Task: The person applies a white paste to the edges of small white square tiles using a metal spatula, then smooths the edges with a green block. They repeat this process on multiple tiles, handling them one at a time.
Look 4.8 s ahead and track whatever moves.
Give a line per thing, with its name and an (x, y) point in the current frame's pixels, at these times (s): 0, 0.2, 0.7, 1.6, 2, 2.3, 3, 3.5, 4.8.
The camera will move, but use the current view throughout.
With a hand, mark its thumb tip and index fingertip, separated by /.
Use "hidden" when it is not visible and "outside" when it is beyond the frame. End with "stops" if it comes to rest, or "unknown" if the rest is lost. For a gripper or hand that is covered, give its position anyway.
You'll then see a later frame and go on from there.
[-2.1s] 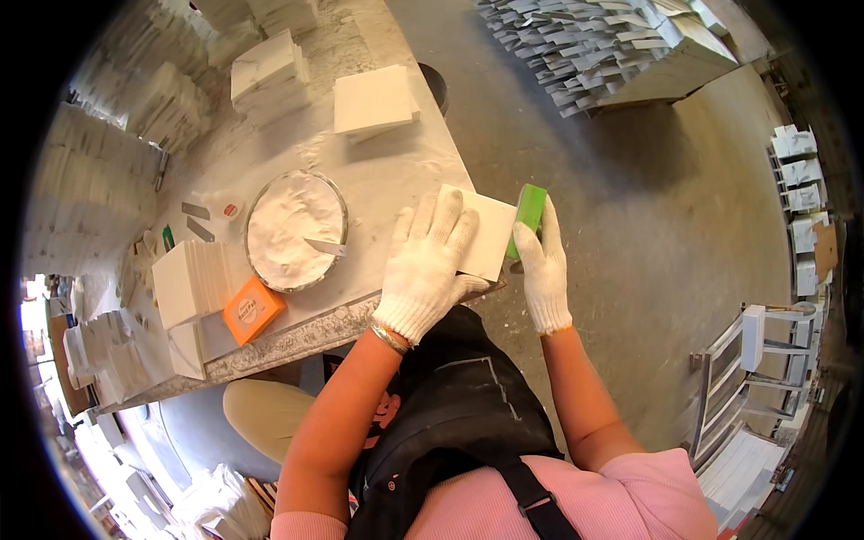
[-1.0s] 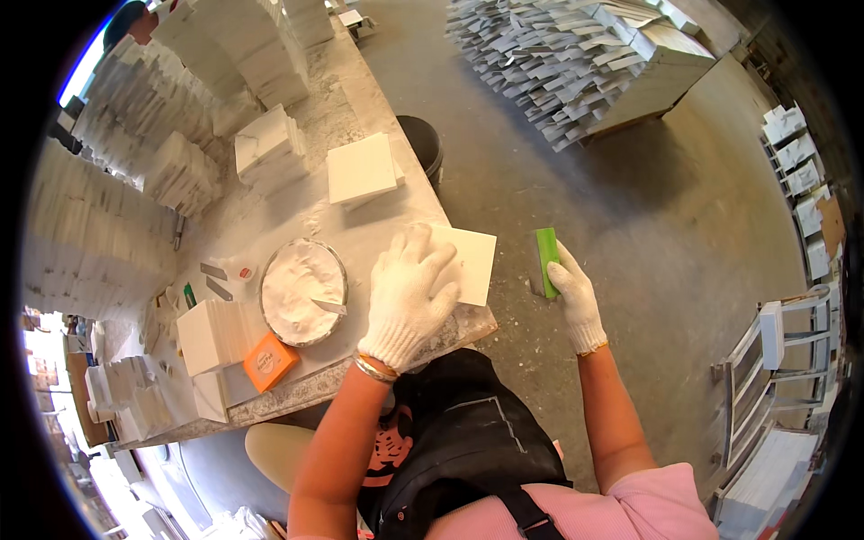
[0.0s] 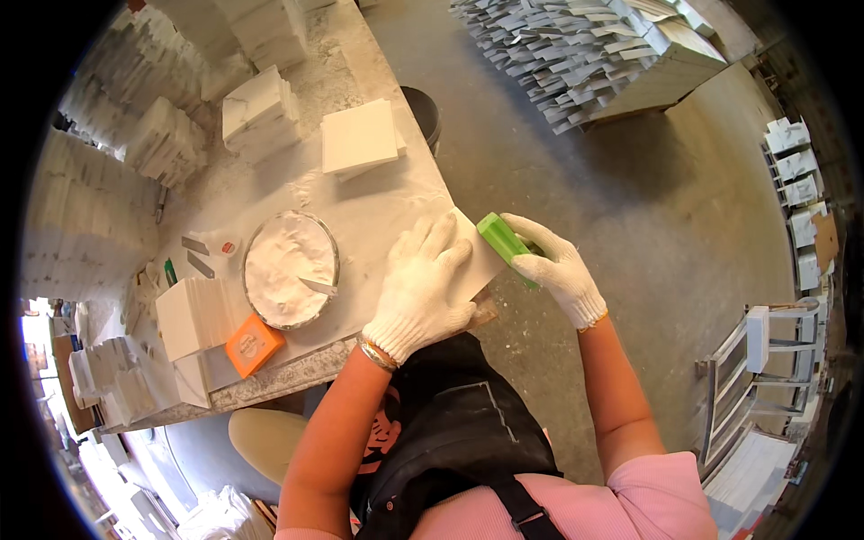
white square tile: (456, 258) (461, 258) (458, 269) (457, 279) (435, 335) (444, 362) (415, 393) (404, 367) (414, 231)
green sanding block: (506, 246) (499, 235) (529, 230) (506, 230) (391, 210) stops
left hand: (471, 301)/(466, 245) (470, 299)/(468, 247) (482, 314)/(448, 256) (472, 313)/(454, 249) (459, 356)/(421, 310) (469, 382)/(415, 330) (403, 398)/(400, 367) (377, 373)/(388, 341) (394, 378)/(413, 356)
right hand: (518, 257)/(503, 219) (502, 242)/(494, 216) (537, 230)/(525, 213) (509, 230)/(511, 215) (469, 204)/(472, 176) (458, 356)/(444, 327) (449, 393)/(442, 370) (500, 363)/(486, 337) (469, 211)/(454, 201)

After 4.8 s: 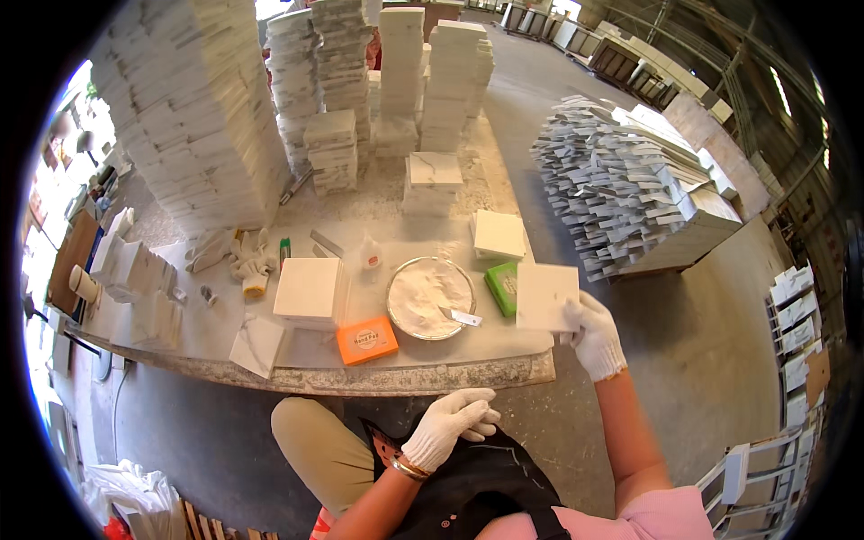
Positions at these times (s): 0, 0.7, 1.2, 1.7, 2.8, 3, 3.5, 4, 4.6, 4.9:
white square tile: (547, 297) (494, 226) stops
white square tile: (306, 288) (306, 288) (311, 283) (310, 284) (351, 337) (387, 353) (416, 373) (405, 370) stops
left hand: (482, 401)/(489, 396) (321, 330)/(296, 305) (337, 306)/(289, 265) (328, 300)/(288, 261) (378, 358)/(316, 308) (415, 388)/(347, 326) (401, 386)/(411, 371) (371, 380)/(399, 372) (387, 387)/(400, 374) (390, 384)/(401, 370)
right hand: (570, 299)/(555, 293) (537, 224)/(539, 216) (411, 356)/(406, 338) (394, 360)/(385, 344) (385, 354)/(374, 336) (416, 354)/(402, 338) (457, 355)/(444, 345) (469, 319)/(473, 308) (493, 309)/(486, 300) (482, 308)/(475, 303)

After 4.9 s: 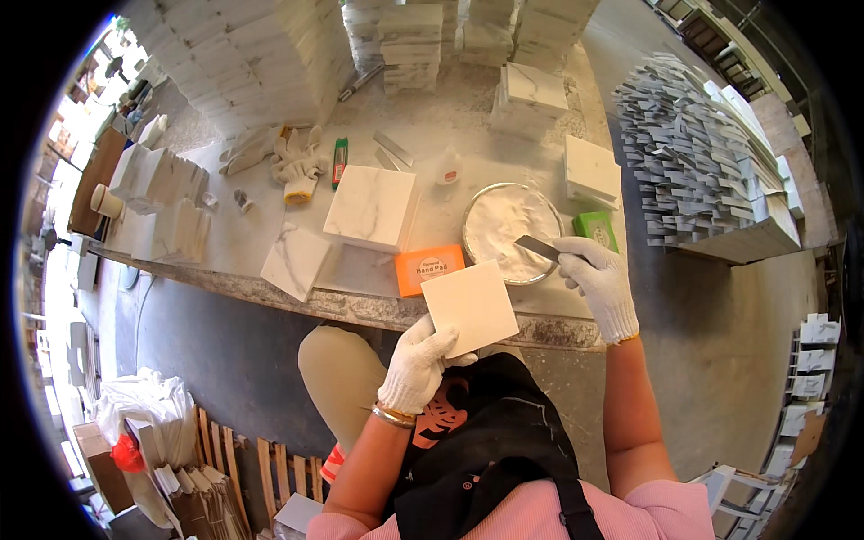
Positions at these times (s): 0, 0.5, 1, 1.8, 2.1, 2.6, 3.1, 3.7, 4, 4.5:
white square tile: (470, 308) (475, 300) (486, 297) (480, 297) (483, 299) (477, 298) (476, 296) (459, 287) stops
metal spatula blade: (540, 248) (543, 253) (532, 263) (532, 276) (521, 271) (539, 276) (551, 253) (546, 247) (552, 252) (551, 244)
left hand: (449, 327)/(460, 308) (454, 318)/(466, 301) (461, 310)/(476, 295) (460, 312)/(471, 295) (463, 314)/(473, 296) (456, 315)/(468, 296) (454, 311)/(467, 294) (436, 306)/(451, 289) (437, 306)/(452, 288) (443, 302)/(456, 284)
right hand: (568, 257)/(558, 249) (569, 261)/(559, 251) (559, 271)/(551, 259) (556, 300)/(552, 279) (549, 292)/(540, 271) (566, 299)/(557, 277) (559, 263)/(554, 247) (553, 243)/(559, 227) (558, 263)/(558, 244) (575, 251)/(571, 237)

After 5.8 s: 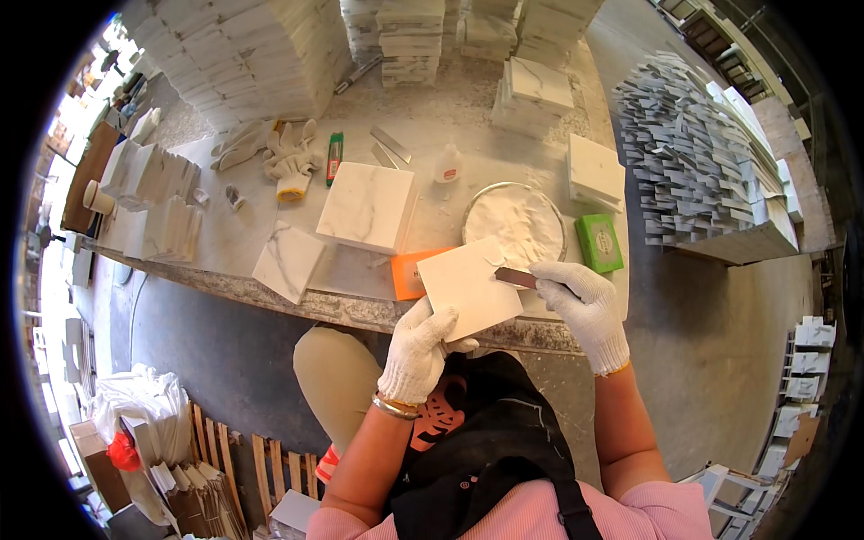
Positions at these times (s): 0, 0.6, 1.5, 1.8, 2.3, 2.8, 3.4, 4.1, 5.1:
metal spatula blade: (518, 278) (521, 280) (556, 249) (545, 219) hidden hidden (558, 233) stops
small glue bottle with red label: (448, 166) (448, 166) (448, 166) (448, 166) (446, 167) (530, 243) (542, 276) (534, 275) (538, 281)
right hand: (544, 286)/(537, 269) (542, 305)/(538, 280) (575, 266)/(568, 247) (555, 236)/(553, 215) (448, 172)/(452, 152) (527, 265)/(523, 231) (546, 294)/(544, 258) (538, 291)/(537, 258) (547, 300)/(544, 269)

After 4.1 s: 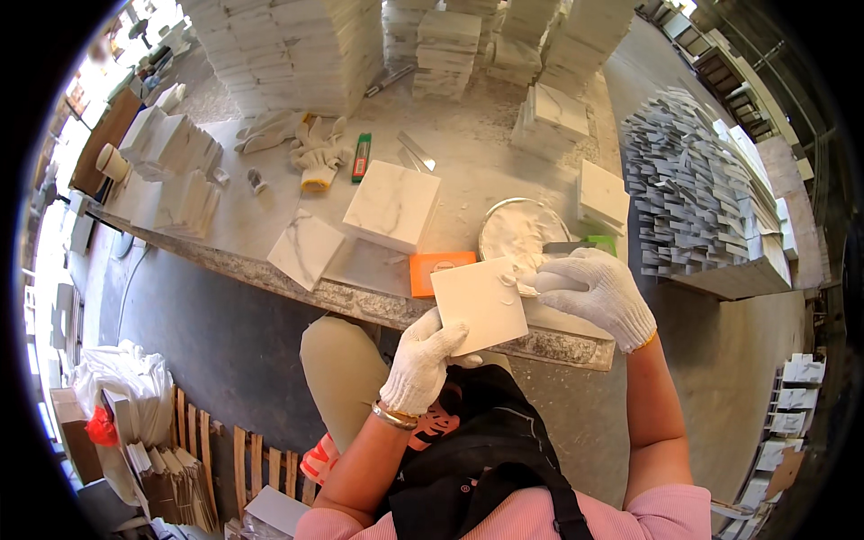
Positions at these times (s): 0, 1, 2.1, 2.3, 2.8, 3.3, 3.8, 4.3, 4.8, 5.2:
white square tile: (479, 306) (482, 304) (482, 302) (483, 303) (473, 297) (464, 296) (475, 296) (488, 288) (508, 273) (501, 260)
metal spatula blade: (566, 247) (566, 248) (566, 248) (567, 248) (564, 248) (561, 247) (558, 247) (555, 257) (550, 240) (554, 257)
small glue bottle with red label: (544, 282) (548, 288) (544, 302) (543, 302) (553, 213) (472, 167) stops
left hand: (458, 323)/(469, 304) (458, 321)/(470, 304) (460, 320)/(473, 302) (459, 320)/(472, 301) (453, 313)/(465, 295) (442, 309)/(454, 296) (451, 305)/(465, 292) (468, 291)/(477, 283) (495, 273)/(496, 269) (496, 268)/(491, 262)
right hand: (546, 299)/(546, 269) (554, 307)/(553, 279) (555, 323)/(556, 293) (555, 323)/(555, 292) (550, 231)/(549, 204) (474, 178)/(487, 169) (570, 237)/(575, 227) (564, 256)/(556, 253) (572, 251)/(566, 238) (571, 261)/(564, 257)

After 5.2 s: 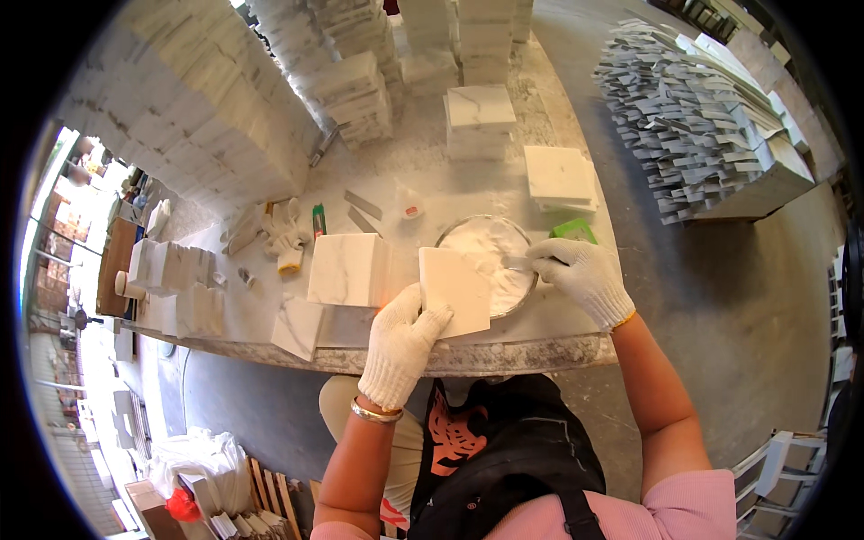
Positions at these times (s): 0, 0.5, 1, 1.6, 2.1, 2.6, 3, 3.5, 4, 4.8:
white square tile: (454, 292) (445, 286) (480, 305) (577, 323) (577, 314) stops
metal spatula blade: (521, 263) (498, 266) (579, 290) (633, 321) (617, 292) (608, 288) (600, 294) (597, 299) (598, 295) (602, 317)
left hand: (445, 304)/(448, 294) (437, 299)/(440, 289) (464, 320)/(467, 299) (565, 322)/(560, 307) (570, 325)/(549, 283) (567, 358)/(558, 300) (557, 352)/(562, 297) stops
right hand: (538, 262)/(533, 259) (524, 268)/(514, 254) (599, 309)/(601, 281) (645, 338)/(642, 317) (629, 303)/(624, 285) (624, 297)/(618, 280) (615, 302)/(605, 286) (612, 308)/(602, 292) (613, 305)/(605, 290) (613, 332)/(610, 312)

